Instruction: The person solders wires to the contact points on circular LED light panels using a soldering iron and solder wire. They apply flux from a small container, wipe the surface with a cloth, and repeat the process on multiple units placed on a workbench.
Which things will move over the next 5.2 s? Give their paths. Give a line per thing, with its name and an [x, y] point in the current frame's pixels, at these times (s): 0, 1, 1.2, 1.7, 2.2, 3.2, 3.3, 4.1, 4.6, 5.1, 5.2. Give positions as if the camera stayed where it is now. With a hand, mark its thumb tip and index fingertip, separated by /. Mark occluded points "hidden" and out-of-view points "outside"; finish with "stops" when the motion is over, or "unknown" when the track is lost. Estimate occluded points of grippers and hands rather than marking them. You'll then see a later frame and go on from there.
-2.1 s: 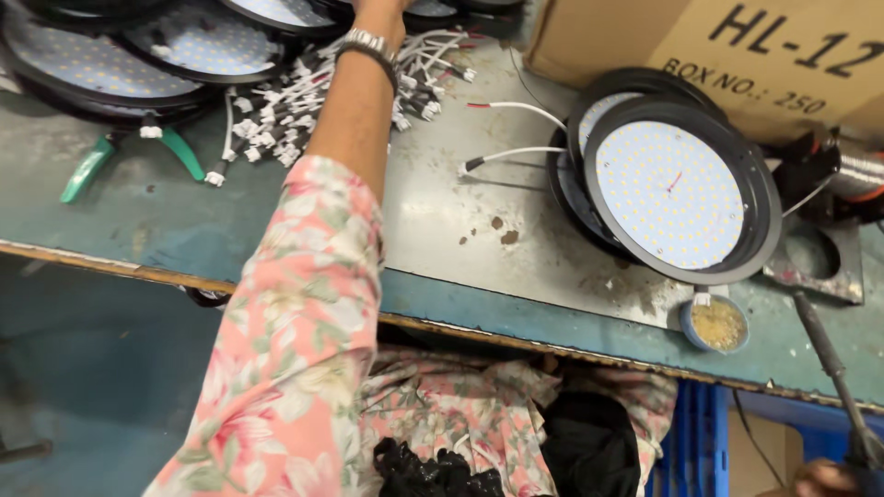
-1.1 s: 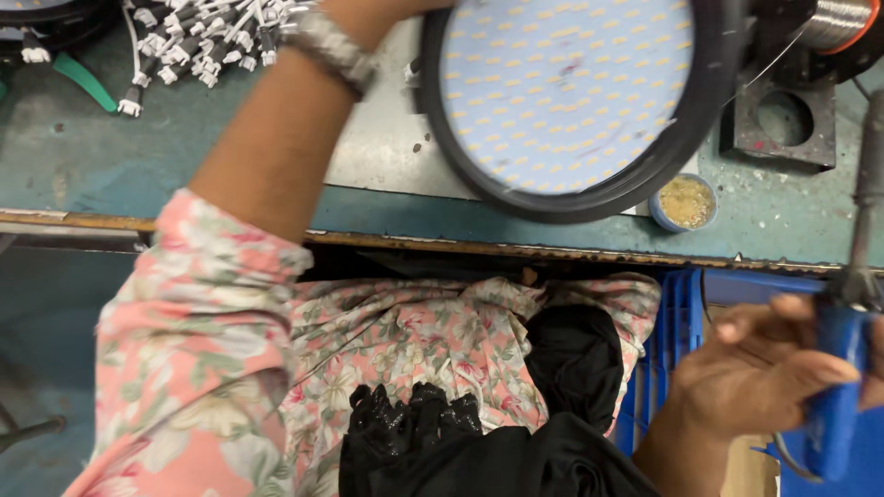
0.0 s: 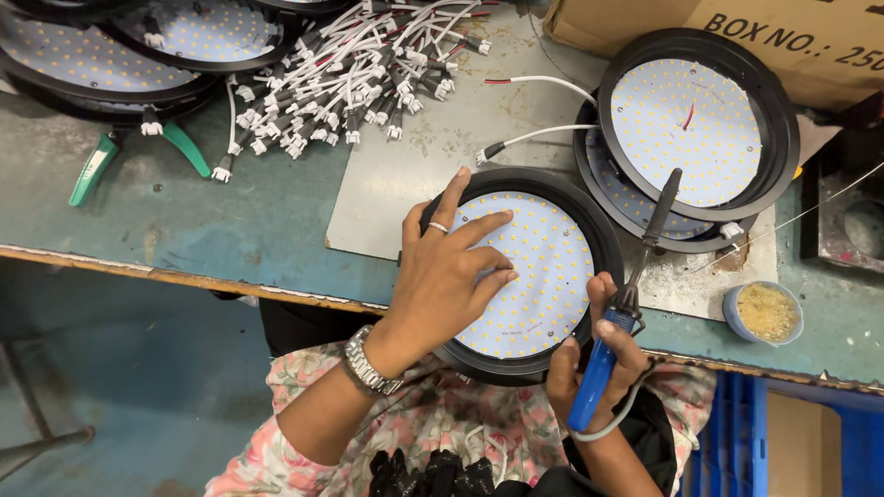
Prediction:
blue-handled soldering iron: [622, 311] [826, 378] [864, 370] [866, 341] [662, 237] [618, 223] [616, 223] [619, 227] [681, 222] outside outside
round LED panel with black rim: [514, 275] [488, 278] [469, 281] [491, 282] [543, 271] [555, 269] [555, 269] [553, 268] [552, 268] [541, 268] [541, 268]
small blue flux container: [764, 313] [764, 313] [764, 313] [761, 315] [581, 276] [548, 262] [546, 262] [534, 262] [566, 255] [756, 248] [741, 257]
left hand: [509, 278]/[501, 274] [512, 297]/[502, 292] [495, 293]/[484, 286] [502, 282]/[488, 279] [508, 278]/[506, 271] [505, 264]/[502, 263] [505, 264]/[502, 263] [506, 261]/[498, 261] [510, 262]/[502, 261] [507, 261]/[499, 265] [506, 265]/[498, 268]
right hand: [572, 335]/[598, 327] [713, 362]/[798, 374] [726, 354]/[833, 364] [714, 331]/[847, 329] [573, 313]/[634, 266] [564, 302]/[598, 240] [564, 304]/[595, 242] [564, 307]/[594, 246] [592, 309]/[662, 243] [746, 285]/[881, 271] [765, 287]/outside

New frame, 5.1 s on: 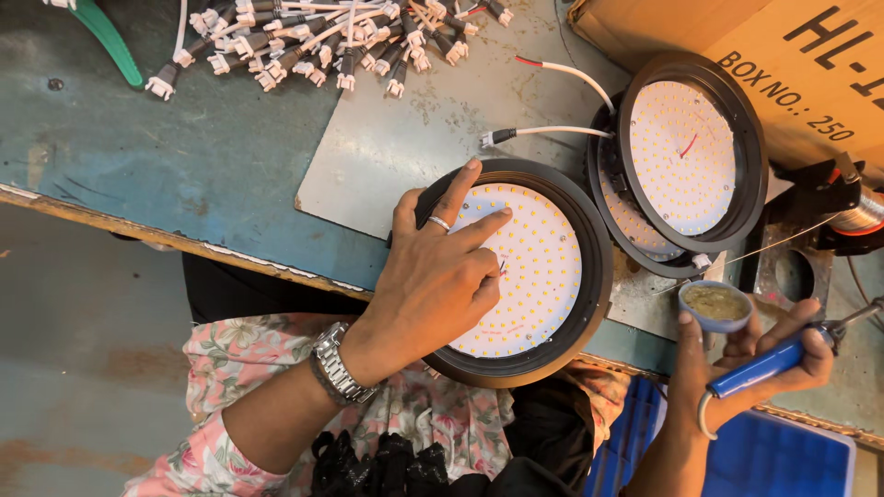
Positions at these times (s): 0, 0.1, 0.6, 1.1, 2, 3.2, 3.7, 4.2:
blue-handled soldering iron: [808, 345] [814, 349] [692, 378] [675, 348] [688, 344] [695, 342] [703, 350] [792, 387]
left hand: [495, 275]/[484, 275] [493, 278]/[482, 278] [495, 277]/[485, 273] [495, 277]/[484, 276] [496, 276]/[483, 275] [496, 276]/[486, 272] [495, 275]/[485, 272] [525, 186]/[512, 167]
right hand: [681, 323]/[795, 337] [696, 328]/[800, 345] [726, 402]/[734, 384] [677, 345]/[680, 337] [692, 340]/[693, 334] [704, 341]/[708, 334] [725, 352]/[728, 344] [802, 450]/[799, 414]

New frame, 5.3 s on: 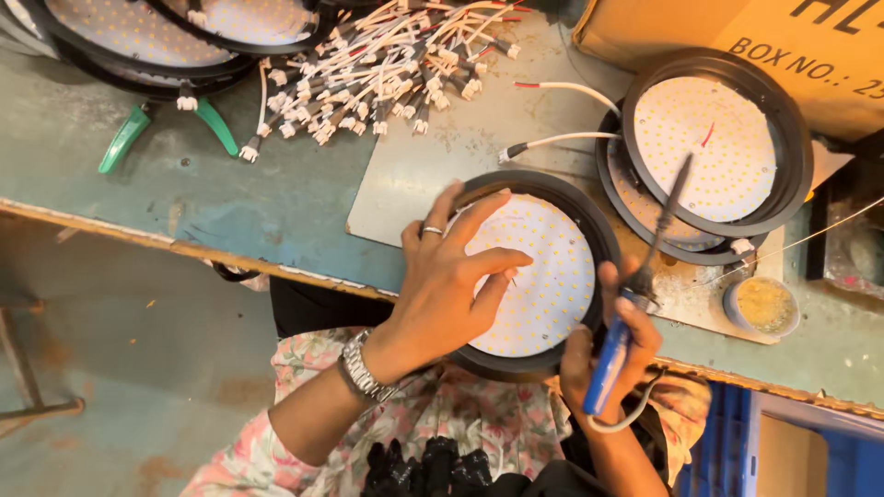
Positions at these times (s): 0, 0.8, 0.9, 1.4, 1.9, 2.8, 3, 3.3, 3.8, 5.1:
blue-handled soldering iron: [633, 301] [627, 324] [608, 339] [643, 290] [684, 313] [836, 331] [854, 333] outside [682, 242] [629, 224]
round LED panel with black rim: [517, 275] [535, 262] [530, 251] [514, 236] [529, 245] [526, 248] [527, 249] [530, 250] [524, 253] [527, 246]
small blue flux container: [761, 306] [761, 306] [761, 306] [761, 306] [761, 306] [767, 309] [772, 313] [792, 350] [600, 271] [562, 259]
left hand: [504, 275]/[524, 262] [505, 286]/[524, 262] [498, 267]/[518, 247] [505, 254]/[502, 249] [526, 259]/[514, 254] [522, 248]/[509, 256] [515, 271]/[510, 266] [506, 263]/[512, 265] [515, 261]/[511, 261] [525, 252]/[521, 246]
right hand: [584, 334]/[621, 310] [575, 336]/[618, 330] [541, 342]/[584, 347] [583, 315]/[628, 295] [607, 337]/[681, 317] [722, 320]/[835, 308] [732, 318]/[847, 315] [739, 352]/outside [573, 311]/[651, 254] [548, 297]/[601, 237]

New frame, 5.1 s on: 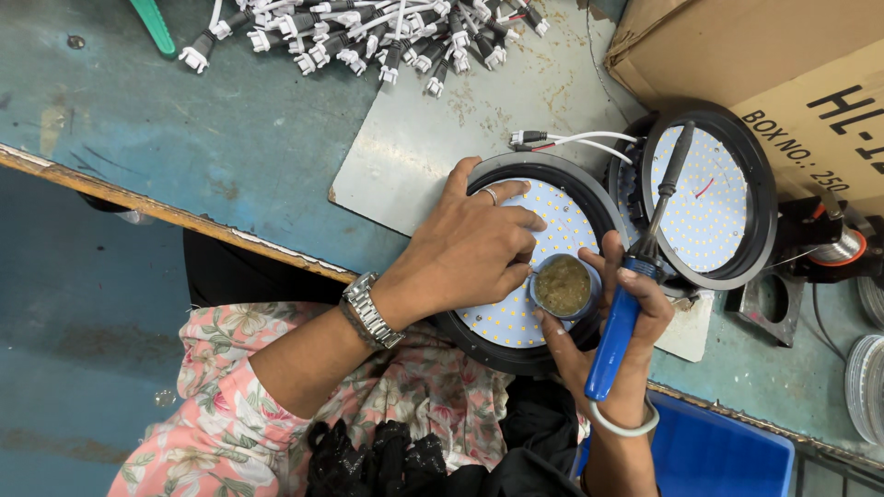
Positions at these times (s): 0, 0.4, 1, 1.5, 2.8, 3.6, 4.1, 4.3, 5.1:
blue-handled soldering iron: [638, 269] [645, 269] [744, 328] [774, 373] [682, 339] [711, 341] [696, 338] [694, 340] [708, 336]
small blue flux container: [564, 286] [569, 284] [644, 310] [712, 333] hidden hidden hidden hidden hidden
right hand: [536, 316]/[616, 280] [543, 314]/[624, 278] [608, 334]/[732, 333] [678, 335]/[778, 356] [683, 334]/[679, 321] [705, 340]/[704, 316] [682, 329]/[676, 312] [681, 331]/[676, 312] [711, 335]/[700, 317]

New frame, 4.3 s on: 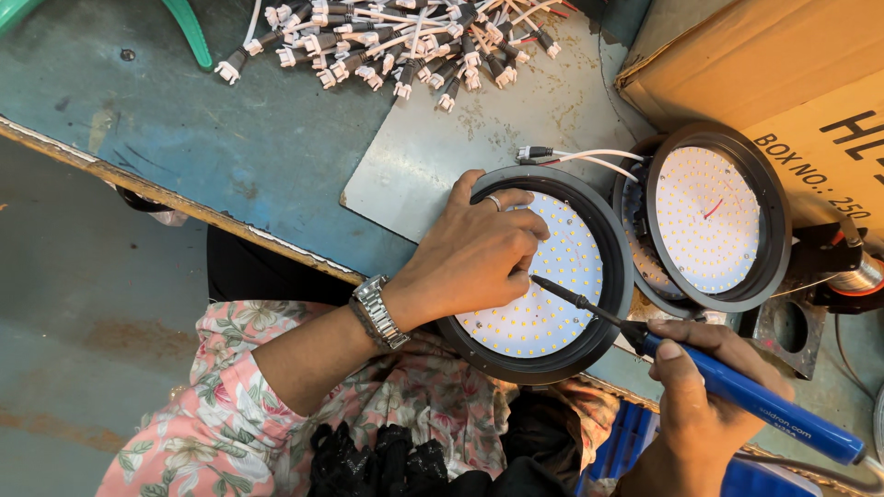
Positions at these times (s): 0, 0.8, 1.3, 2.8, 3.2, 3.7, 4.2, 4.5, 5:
blue-handled soldering iron: [684, 359] [697, 356] [727, 363] outside outside outside outside hidden hidden
round LED panel with black rim: [714, 215] [714, 215] [714, 215] [714, 215] [703, 227] [652, 274] [488, 283] [498, 284] [514, 278]
small white cloth: hidden hidden hidden hidden hidden hidden [767, 256] [767, 256] [845, 193]
left hand: [518, 269]/[517, 263] [515, 267]/[517, 262] [520, 273]/[515, 267] [717, 254]/[726, 204] [689, 314]/[676, 299] [564, 348]/[586, 336] [421, 367]/[447, 350] [447, 329]/[454, 277] [435, 241]/[476, 215]
right hand: [670, 349]/[666, 330] [699, 354]/[691, 336] [748, 379]/[747, 357] outside outside outside/[863, 495] outside [802, 297]/[812, 292] [838, 191]/[852, 172]

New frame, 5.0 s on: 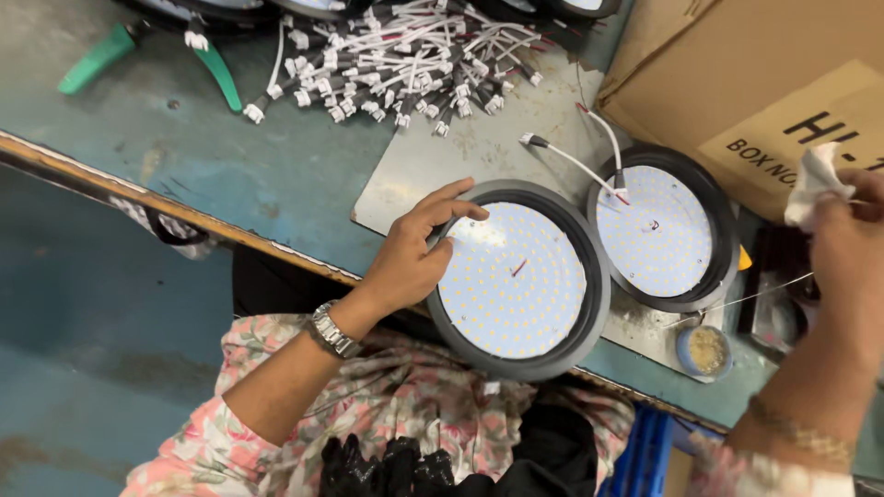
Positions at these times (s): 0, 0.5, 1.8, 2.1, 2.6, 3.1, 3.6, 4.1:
small white cloth: [818, 184] [530, 279] [575, 259] [539, 285] [540, 286] [553, 274] [550, 274] [563, 274]
left hand: [443, 244]/[480, 217] [446, 242]/[481, 226] [448, 244]/[479, 234] [448, 243]/[479, 233] [449, 244]/[477, 234] [517, 285]/[511, 282] [515, 279]/[509, 273] [512, 278]/[503, 270]
right hand: [811, 182]/[821, 164] [533, 298]/[520, 258] [568, 255]/[563, 252] [524, 293]/[530, 280] [529, 294]/[533, 279] [537, 297]/[548, 265] [538, 295]/[549, 255] [560, 279]/[563, 248]

